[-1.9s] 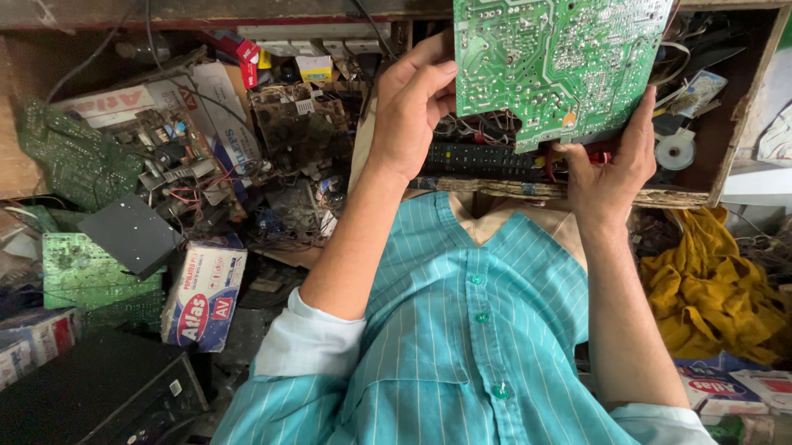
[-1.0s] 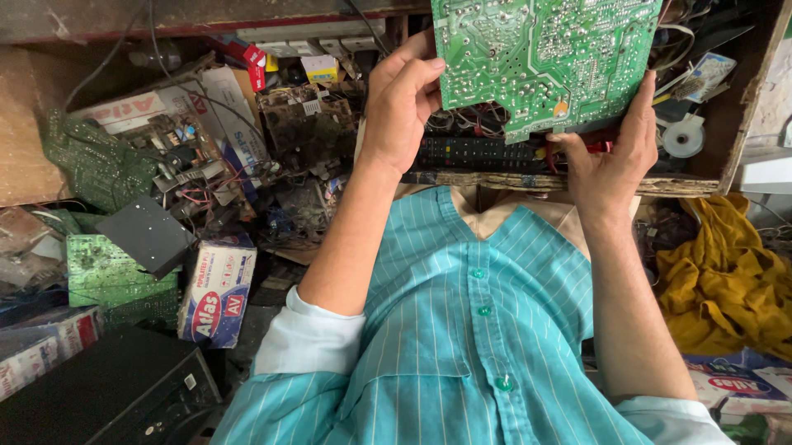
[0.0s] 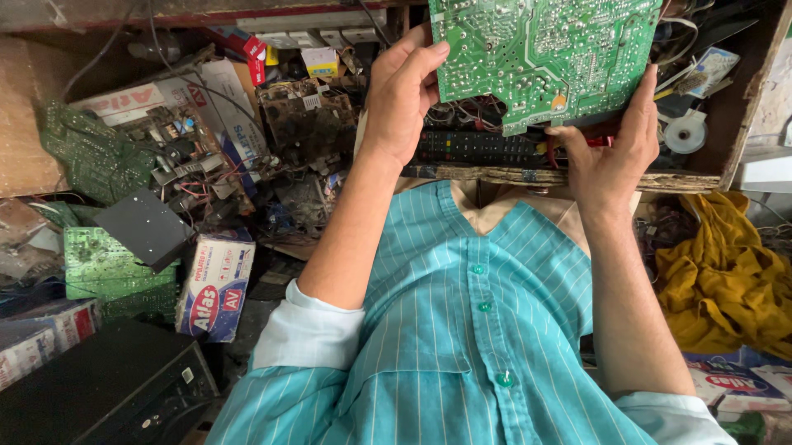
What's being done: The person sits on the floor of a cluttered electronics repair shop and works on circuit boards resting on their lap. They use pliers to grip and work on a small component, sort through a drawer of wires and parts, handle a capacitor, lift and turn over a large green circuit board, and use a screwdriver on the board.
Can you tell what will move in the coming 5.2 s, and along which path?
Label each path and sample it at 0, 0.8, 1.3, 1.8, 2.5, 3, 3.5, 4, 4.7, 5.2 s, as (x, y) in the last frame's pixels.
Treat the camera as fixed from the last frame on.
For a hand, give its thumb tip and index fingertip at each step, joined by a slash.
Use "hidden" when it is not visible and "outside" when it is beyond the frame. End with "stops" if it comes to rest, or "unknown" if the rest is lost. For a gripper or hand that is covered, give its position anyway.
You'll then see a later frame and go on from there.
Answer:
large green circuit board: (543, 52) (544, 50) (584, 35) outside (602, 39) (574, 53) (563, 50) (561, 54) (558, 49) (554, 61)
left hand: (448, 31)/(471, 9) (442, 43)/(470, 13) (490, 132)/(460, 31) (592, 124)/(529, 2) (484, 60)/(506, 13) (463, 46)/(482, 59) (458, 42)/(480, 44) (457, 40)/(479, 39) (454, 33)/(477, 52) (449, 17)/(464, 53)
right hand: (539, 122)/(664, 49) (537, 125)/(658, 53) (595, 147)/(610, 73) (712, 96)/(726, 34) (626, 148)/(684, 76) (597, 144)/(675, 74) (572, 132)/(665, 64) (559, 132)/(670, 59) (571, 133)/(675, 66) (540, 187)/(573, 159)

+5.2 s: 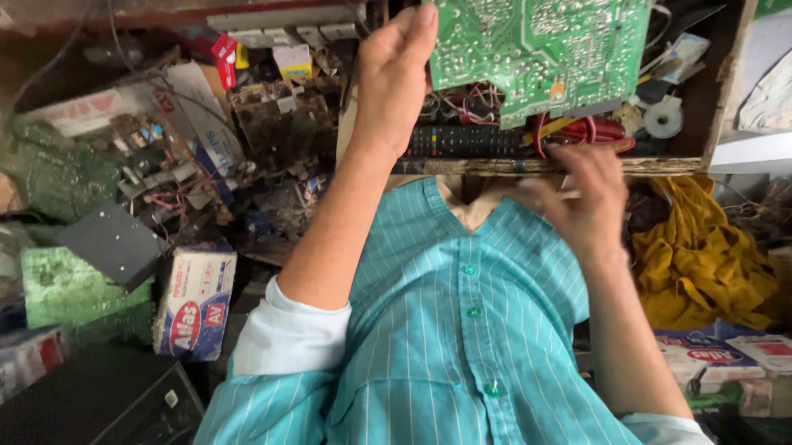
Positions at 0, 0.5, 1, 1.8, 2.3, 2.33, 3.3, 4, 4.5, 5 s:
large green circuit board: (540, 44) hidden hidden (535, 63) (542, 55) (541, 56) (540, 56) (543, 55) (502, 66) (494, 67)
wooden drawer of wires and tools: (551, 121) (550, 135) (549, 142) stops
yellow-handled screwdriver: hidden hidden hidden hidden (682, 83) (683, 81) (648, 136) (739, 197) (592, 21) (576, 19)
right hand: (528, 176)/(559, 146) (533, 191)/(540, 161) (626, 172)/(615, 158) (619, 100)/(665, 103) (680, 98)/(690, 113) (688, 101)/(695, 112) (640, 160)/(672, 145) (723, 217)/(726, 169) (534, 32)/(556, 6) (519, 31)/(544, 4)

